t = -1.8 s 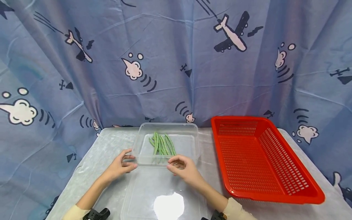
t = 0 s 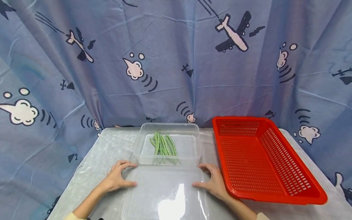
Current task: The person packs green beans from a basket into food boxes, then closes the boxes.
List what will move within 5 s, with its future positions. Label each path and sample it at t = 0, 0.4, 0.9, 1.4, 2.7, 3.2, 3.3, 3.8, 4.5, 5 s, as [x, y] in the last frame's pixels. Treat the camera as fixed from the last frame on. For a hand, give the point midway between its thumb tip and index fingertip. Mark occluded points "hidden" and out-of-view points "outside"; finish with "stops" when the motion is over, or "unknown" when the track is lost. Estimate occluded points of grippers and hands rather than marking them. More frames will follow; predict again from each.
clear plastic food box lid: [165, 191] [165, 190] [163, 188] [159, 187] [146, 167] [151, 160] [152, 160] [160, 154] [167, 147] [178, 137]
left hand: [143, 174] [142, 172] [140, 170] [135, 167] [120, 145] [123, 140] [124, 139] [131, 134] [136, 130] [145, 138]
right hand: [201, 175] [201, 173] [200, 171] [195, 169] [185, 143] [189, 136] [190, 135] [200, 132] [211, 133] [221, 122]

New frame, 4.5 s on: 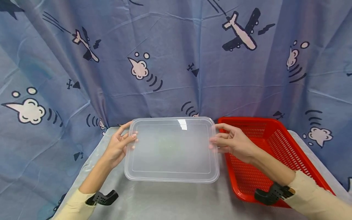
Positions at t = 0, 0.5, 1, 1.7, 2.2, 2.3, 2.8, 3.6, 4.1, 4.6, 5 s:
clear plastic food box lid: [172, 148] [183, 138] [178, 126] [180, 121] [182, 120] [182, 120] [181, 125] [181, 133] [183, 134] [181, 132] [177, 139]
left hand: [141, 130] [150, 139] [147, 131] [147, 131] [146, 130] [146, 130] [145, 127] [148, 133] [148, 134] [145, 134] [143, 136]
right hand: [217, 135] [227, 123] [224, 137] [225, 131] [227, 129] [227, 129] [227, 129] [227, 130] [225, 127] [224, 124] [221, 124]

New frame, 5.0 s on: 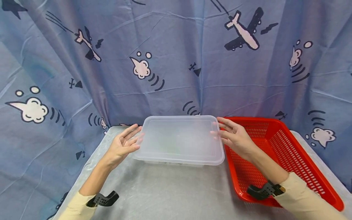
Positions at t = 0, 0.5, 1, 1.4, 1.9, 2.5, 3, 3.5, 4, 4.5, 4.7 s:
clear plastic food box lid: [179, 139] [179, 141] [173, 139] [170, 135] [164, 134] [163, 135] [164, 140] [166, 144] [170, 143] [172, 143] [173, 143]
left hand: [145, 135] [147, 137] [144, 134] [143, 132] [138, 131] [137, 132] [139, 133] [142, 135] [145, 135] [147, 136] [148, 136]
right hand: [223, 124] [219, 125] [213, 123] [208, 118] [201, 117] [200, 117] [201, 124] [204, 129] [209, 128] stops

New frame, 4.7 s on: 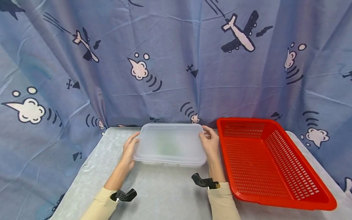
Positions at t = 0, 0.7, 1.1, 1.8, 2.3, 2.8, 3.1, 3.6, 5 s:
left hand: [145, 137] [148, 135] [148, 134] [149, 134] [150, 137] [150, 143] stops

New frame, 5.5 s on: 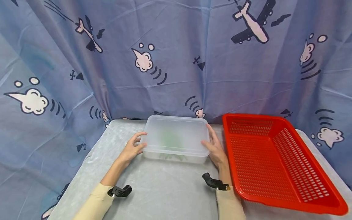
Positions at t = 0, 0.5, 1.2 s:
left hand: [153, 138] [154, 137] [157, 125]

